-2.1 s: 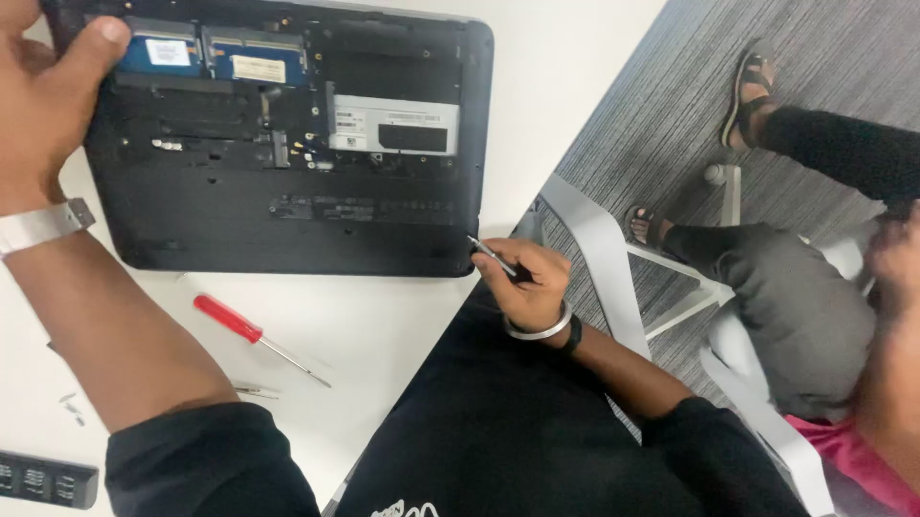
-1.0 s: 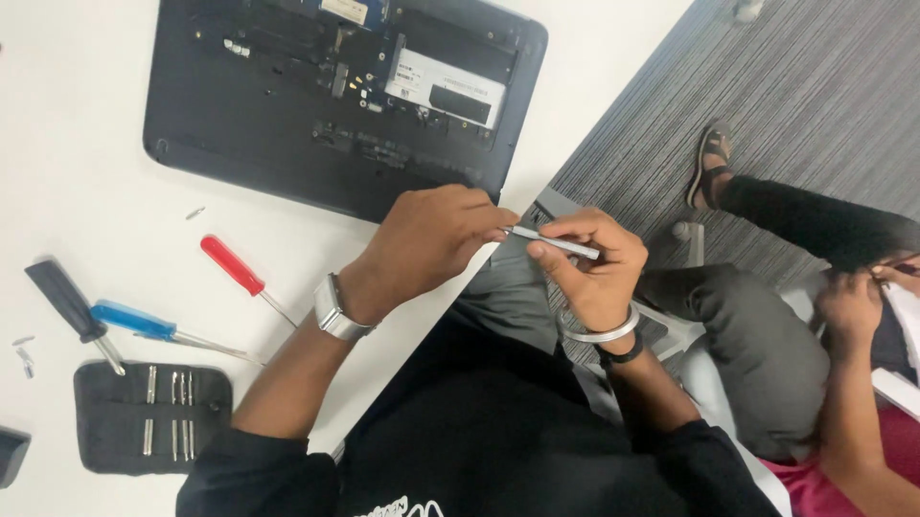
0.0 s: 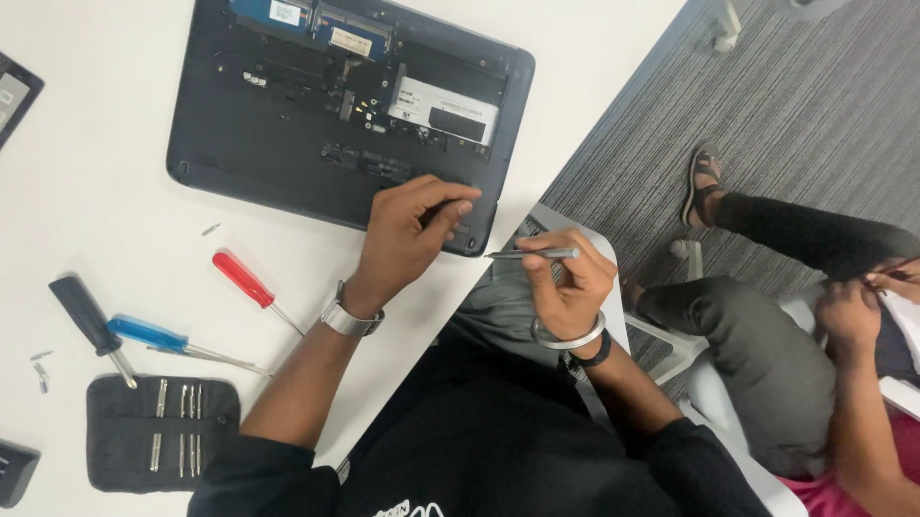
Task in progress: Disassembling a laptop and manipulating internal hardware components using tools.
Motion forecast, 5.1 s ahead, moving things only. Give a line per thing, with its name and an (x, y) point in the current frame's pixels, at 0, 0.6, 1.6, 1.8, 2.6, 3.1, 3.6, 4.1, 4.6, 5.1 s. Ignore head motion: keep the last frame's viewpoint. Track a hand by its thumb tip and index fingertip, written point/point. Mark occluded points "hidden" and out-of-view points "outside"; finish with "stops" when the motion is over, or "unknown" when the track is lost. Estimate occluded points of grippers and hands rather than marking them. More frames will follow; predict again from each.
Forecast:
silver precision screwdriver: (535, 254) (514, 255) (543, 256) (541, 253) (540, 251) hidden hidden hidden (503, 262) hidden
left hand: (472, 208)/(480, 196) (492, 220)/(497, 200) (534, 245)/(529, 241) (529, 241)/(525, 243) (512, 241)/(512, 251) (500, 244)/(505, 248) (490, 256)/(475, 259) (498, 261)/(472, 265) (485, 268)/(478, 275) (472, 244)/(471, 246)
right hand: (525, 253)/(527, 244) (488, 257)/(513, 249) (503, 245)/(515, 235) (499, 244)/(519, 241) (502, 246)/(516, 244) (491, 249)/(498, 240) (509, 241)/(506, 234) (561, 193)/(560, 183) (536, 199)/(532, 190) (517, 225)/(512, 215)

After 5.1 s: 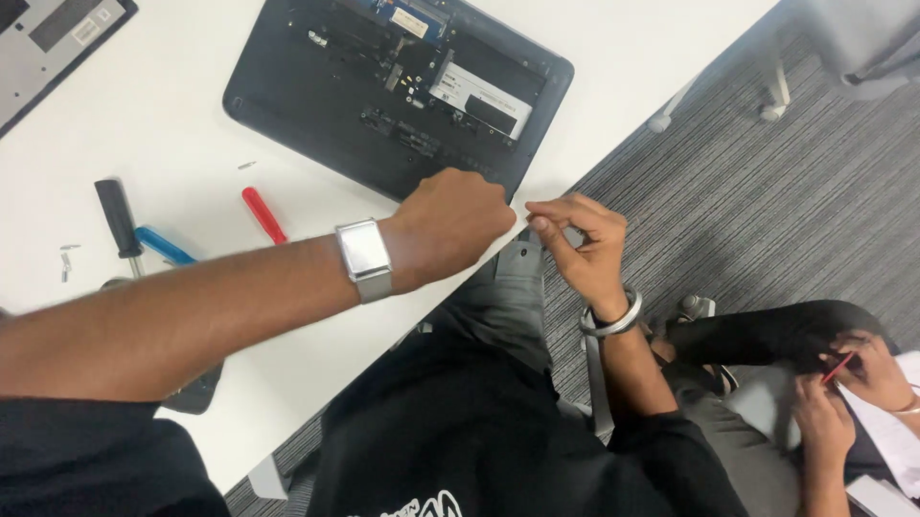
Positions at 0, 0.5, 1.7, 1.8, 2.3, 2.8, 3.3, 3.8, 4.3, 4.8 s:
left hand: (486, 228)/(485, 230) (538, 233)/(546, 217) (502, 228)/(523, 233) (502, 229)/(517, 236) (498, 228)/(523, 231) (509, 240)/(533, 219) (500, 230)/(545, 222) (495, 238)/(541, 223) (510, 242)/(540, 222) (505, 234)/(510, 229)
right hand: (533, 218)/(530, 207) (521, 225)/(528, 222) (500, 233)/(532, 240) (501, 234)/(534, 238) (492, 241)/(507, 230) (506, 230)/(498, 222) (504, 240)/(501, 233) (506, 234)/(507, 233) (512, 239)/(507, 247) (501, 237)/(520, 233)

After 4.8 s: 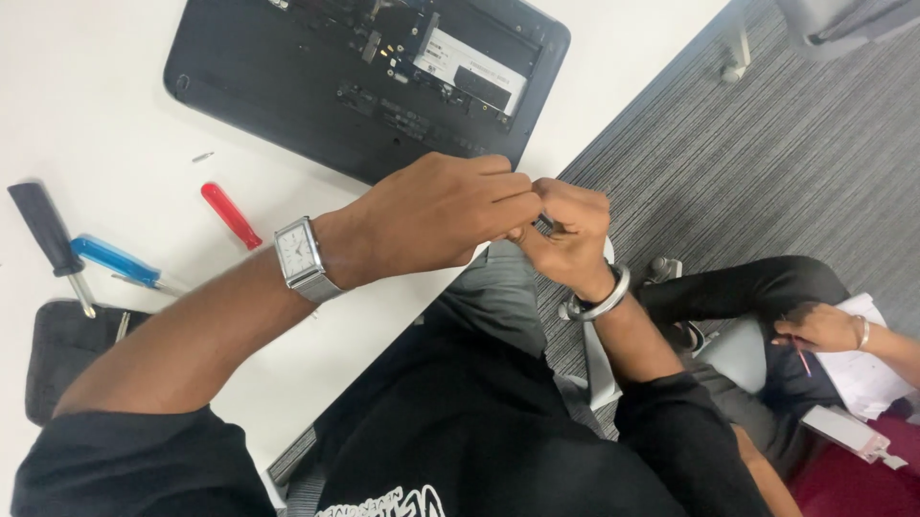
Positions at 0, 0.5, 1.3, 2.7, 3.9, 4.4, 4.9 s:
black laptop: (369, 47) (369, 47) hidden (331, 13) hidden outside outside
silver precision screwdriver: (543, 225) (554, 221) (568, 216) (526, 248) (552, 201) (549, 191) (525, 159)
right hand: (498, 220)/(517, 215) (510, 219)/(516, 228) (596, 206)/(572, 201) (542, 229)/(518, 240) (553, 193)/(550, 183) (546, 180)/(548, 166) (526, 161)/(532, 187)

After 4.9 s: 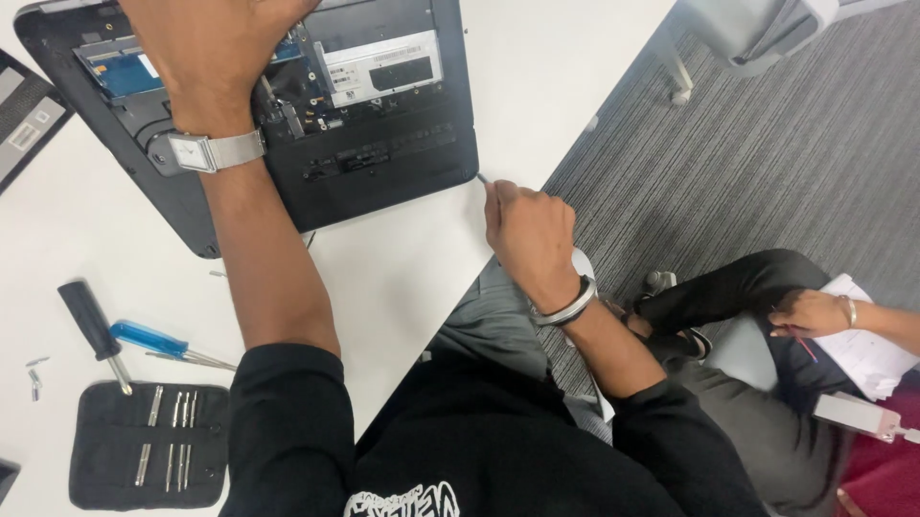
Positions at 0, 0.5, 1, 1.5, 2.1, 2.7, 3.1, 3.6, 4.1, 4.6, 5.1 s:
black laptop: (280, 89) (284, 87) (283, 85) (287, 90) (289, 95) (291, 94) (291, 94) (296, 93) (296, 103) (301, 94) (285, 94)
silver precision screwdriver: (489, 187) (487, 162) (497, 161) (500, 160) (501, 180) (503, 180) (501, 181) (506, 179) (504, 182) stops
left hand: (303, 3)/outside outside outside/(244, 6) outside/(231, 25) (303, 16)/(214, 36) (305, 18)/(220, 36) (303, 18)/(218, 37) (325, 18)/(234, 30) (320, 26)/(233, 38) (321, 22)/(235, 35) (332, 9)/(236, 28)
right hand: (489, 187)/(503, 209) (491, 163)/(507, 176) (496, 160)/(504, 171) (502, 171)/(503, 166) (505, 185)/(507, 193) (506, 183)/(506, 184) (503, 186)/(510, 193) (534, 198)/(524, 192) (535, 197)/(517, 169) (525, 209)/(532, 210) (514, 212)/(516, 210)

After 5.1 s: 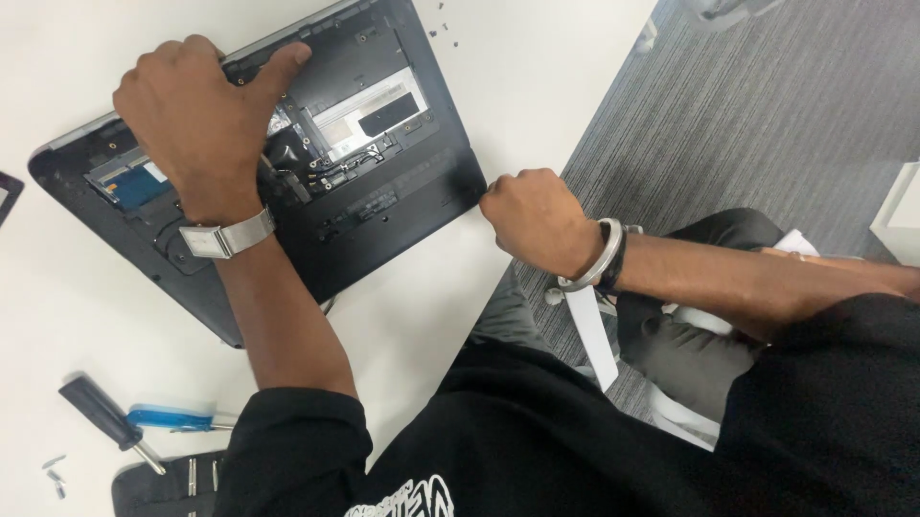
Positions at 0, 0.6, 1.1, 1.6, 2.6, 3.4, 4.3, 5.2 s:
black laptop: (273, 155) (257, 170) (258, 169) (269, 169) (275, 168) (289, 178) (299, 196) (299, 196)
silver precision screwdriver: (495, 197) (492, 201) (509, 203) (526, 205) (598, 248) (497, 215) (497, 222) (488, 197)
left hand: (302, 64)/(215, 103) (295, 79)/(218, 108) (301, 80)/(212, 111) (289, 84)/(205, 116) (277, 101)/(201, 129) (287, 78)/(222, 108) (469, 186)/(467, 167) (478, 172)/(483, 180)
right hand: (512, 220)/(514, 217) (525, 213)/(499, 186) (509, 213)/(483, 191) (509, 210)/(504, 204) (599, 256)/(581, 264) (513, 220)/(488, 223) (479, 219)/(463, 207) (500, 201)/(475, 205)

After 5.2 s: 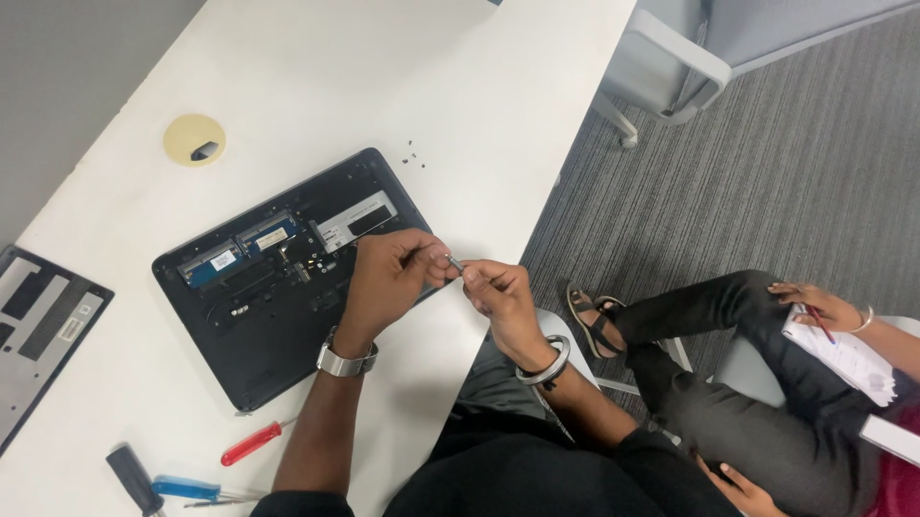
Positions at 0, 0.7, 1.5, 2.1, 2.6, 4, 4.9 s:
black laptop: (300, 274) (300, 274) (302, 264) (296, 260) (300, 255) (290, 257) (289, 261)
silver precision screwdriver: (457, 266) (473, 262) (453, 261) (470, 260) (497, 283) (459, 252) (468, 252)
left hand: (443, 246)/(449, 252) (431, 237)/(446, 233) (346, 177)/(292, 175) (346, 165)/(284, 181) (351, 166)/(284, 192) (358, 157)/(295, 177) (360, 154)/(302, 173)
right hand: (469, 268)/(450, 273) (487, 263)/(463, 275) (456, 268)/(455, 255) (474, 266)/(468, 255) (482, 279)/(480, 268) (473, 254)/(479, 252) (475, 254)/(486, 255)

